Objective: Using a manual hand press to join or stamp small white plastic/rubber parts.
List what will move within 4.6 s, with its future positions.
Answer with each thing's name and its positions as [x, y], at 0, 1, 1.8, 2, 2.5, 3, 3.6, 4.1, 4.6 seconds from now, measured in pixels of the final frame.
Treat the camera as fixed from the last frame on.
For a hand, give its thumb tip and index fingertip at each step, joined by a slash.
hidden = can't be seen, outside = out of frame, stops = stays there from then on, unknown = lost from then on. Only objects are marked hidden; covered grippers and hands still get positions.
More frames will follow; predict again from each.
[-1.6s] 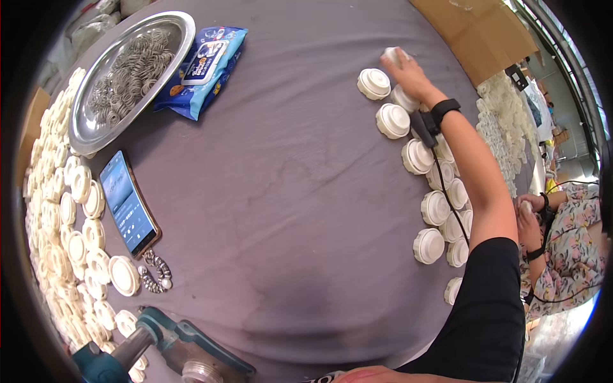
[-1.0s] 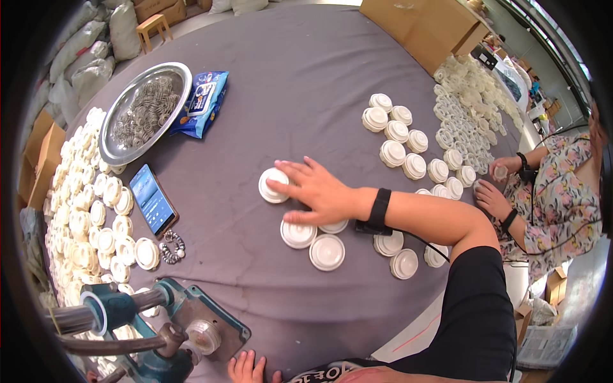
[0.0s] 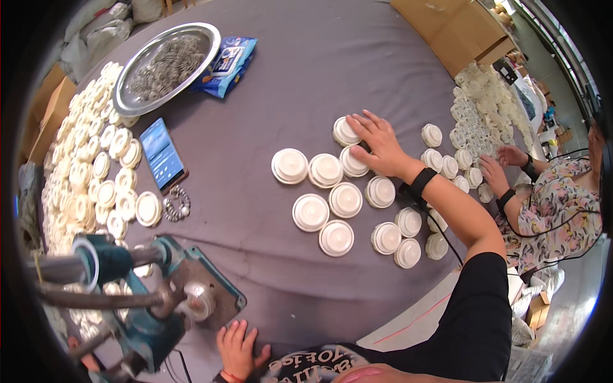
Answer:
metal press lever with red knob: hidden [169, 101] [169, 101] [172, 132] [200, 241] [261, 348] [253, 333] [87, 158] hidden
round white plastic cap: [289, 166] [253, 200] [212, 291] [213, 285] [211, 284] [215, 285] [203, 275] [183, 307] hidden
round white plastic cap: [336, 237] [336, 237] [336, 237] [336, 237] [336, 237] [336, 237] [336, 237] [336, 237] [292, 288]
round white plastic cap: [347, 130] hidden [307, 198] stops
round white plastic cap: [390, 113] [334, 180] stops
round white plastic cap: [354, 161] hidden [333, 222] stops
round white plastic cap: [375, 148] [360, 204] stops
round white plastic cap: [380, 191] hidden [368, 242] stops
left hand: [265, 347]/[253, 331] [269, 342]/[257, 330] [222, 309]/[182, 280] [229, 303]/[192, 274] [223, 294]/[177, 275] [226, 303]/[194, 276] [218, 293]/[181, 266] [200, 320]/[163, 307] [240, 346]/[216, 333]
right hand: [352, 152]/[349, 118] [240, 228]/[238, 188] [206, 279]/[212, 272] [213, 285]/[213, 275] unknown

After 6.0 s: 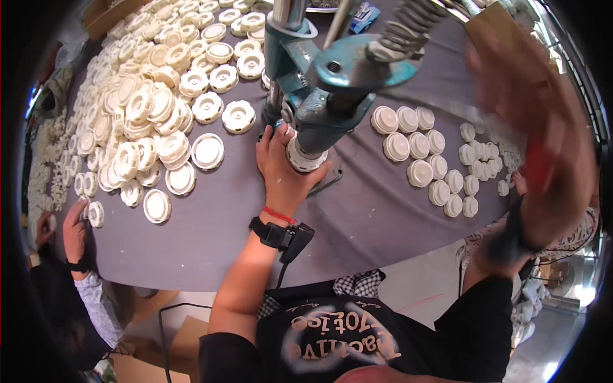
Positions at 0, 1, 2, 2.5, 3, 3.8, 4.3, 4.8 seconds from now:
metal press lever with red knob: [479, 124] [383, 17] hidden hidden hidden [372, 141] [391, 185] [364, 167]
round white plastic cap: [306, 157] [280, 175] hidden hidden hidden hidden hidden hidden
round white plastic cap: [397, 146] [397, 146] [321, 164] [306, 151] [300, 148] [295, 139] [305, 168] [305, 165]
left hand: [325, 163]/[288, 130] [298, 184]/[267, 147] [340, 188]/[298, 129] [321, 165]/[295, 129] [315, 159]/[283, 129] [316, 154]/[281, 125] [326, 173]/[292, 140] [328, 176]/[282, 133]
right hand: [524, 138]/[496, 56] [362, 185]/[378, 136] [346, 142]/[328, 137] [329, 128]/[321, 133] unknown

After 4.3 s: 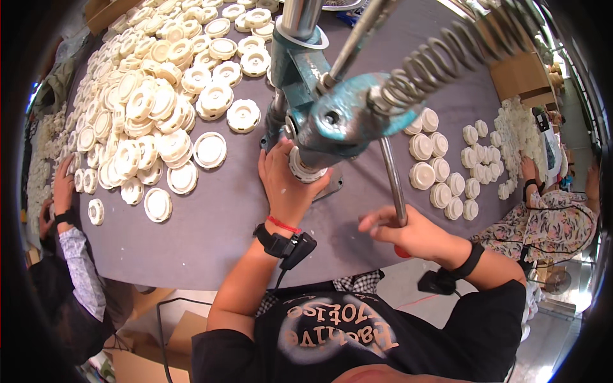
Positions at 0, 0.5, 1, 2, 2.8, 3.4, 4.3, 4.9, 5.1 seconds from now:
metal press lever with red knob: [394, 187] [366, 167] [474, 145] hidden hidden hidden [342, 116] [405, 156] [449, 91]
round white plastic cap: [421, 175] [421, 175] [405, 179] [363, 188] [304, 161] [307, 160] [290, 151] [302, 151] [302, 151]
left hand: [329, 173]/[295, 139] [331, 176]/[285, 132] [321, 170]/[296, 135] [314, 224]/[301, 200] [318, 178]/[294, 133] [319, 173]/[295, 132] [306, 165]/[245, 121] [254, 263]/[214, 196] [198, 270]/[201, 184]
right hand: [376, 228]/[366, 226] [354, 183]/[351, 161] [484, 225]/[537, 138] [350, 197]/[362, 168] [323, 139]/[318, 136] unknown

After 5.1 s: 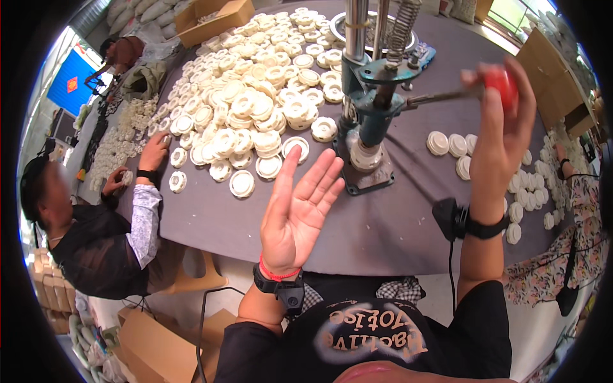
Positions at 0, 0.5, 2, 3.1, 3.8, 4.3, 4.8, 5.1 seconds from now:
metal press lever with red knob: [452, 95] [413, 42] stops
left hand: [286, 185]/[300, 145] [233, 159]/[299, 85] [260, 174]/[280, 120] [251, 198]/[237, 177] [220, 180]/[277, 152] [316, 241]/[324, 207] [260, 296]/[261, 249] [249, 256]/[216, 199]
right hand: [481, 96]/[496, 65] [329, 144]/[345, 85] [329, 141]/[332, 105] [375, 147]/[377, 136] [528, 188]/[517, 143] [548, 259]/[565, 250] [545, 262]/[545, 269] [551, 263]/[553, 266]

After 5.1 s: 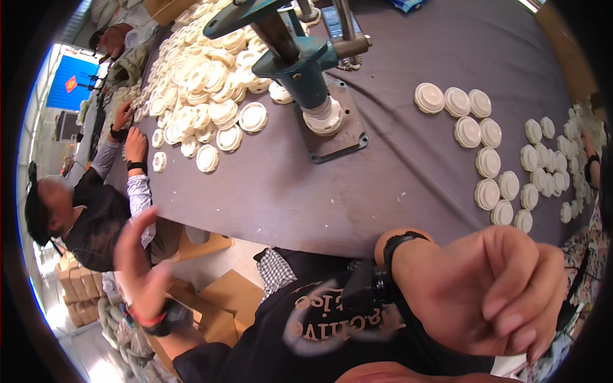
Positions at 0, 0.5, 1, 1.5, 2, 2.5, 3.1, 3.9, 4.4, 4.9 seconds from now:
left hand: [168, 261]/[136, 213] [185, 295]/[205, 232] [188, 281]/[223, 250] [183, 261]/[191, 166] [151, 190]/[246, 132] [138, 219]/[234, 148] [166, 244]/[139, 220] [258, 231]/[233, 151] [250, 174]/[230, 92] [163, 290]/[233, 263]
right hand: [519, 366]/[518, 374] [555, 296]/[560, 299] outside outside [291, 173]/[260, 131] [264, 210]/[245, 181] [326, 212]/[323, 201] [355, 208]/[357, 189] [370, 221]/[371, 203] [344, 229]/[345, 206]

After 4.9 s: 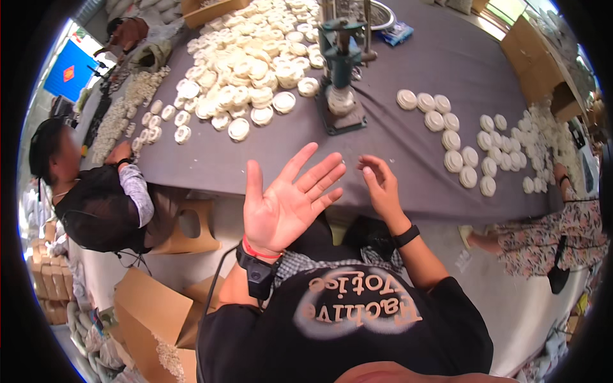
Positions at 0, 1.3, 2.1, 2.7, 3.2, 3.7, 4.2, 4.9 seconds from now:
left hand: [243, 160]/[313, 143] [342, 197]/[335, 160] [218, 227]/[237, 216] [233, 236]/[239, 243] [212, 238]/[215, 240] [236, 184]/[213, 164] [267, 210]/[263, 180] [242, 152]/[296, 146]
right hand: [363, 173]/[363, 159] [354, 181]/[349, 162] [387, 181]/[381, 179] [386, 182]/[380, 180] [384, 181]/[378, 179] [389, 184]/[383, 181] stops

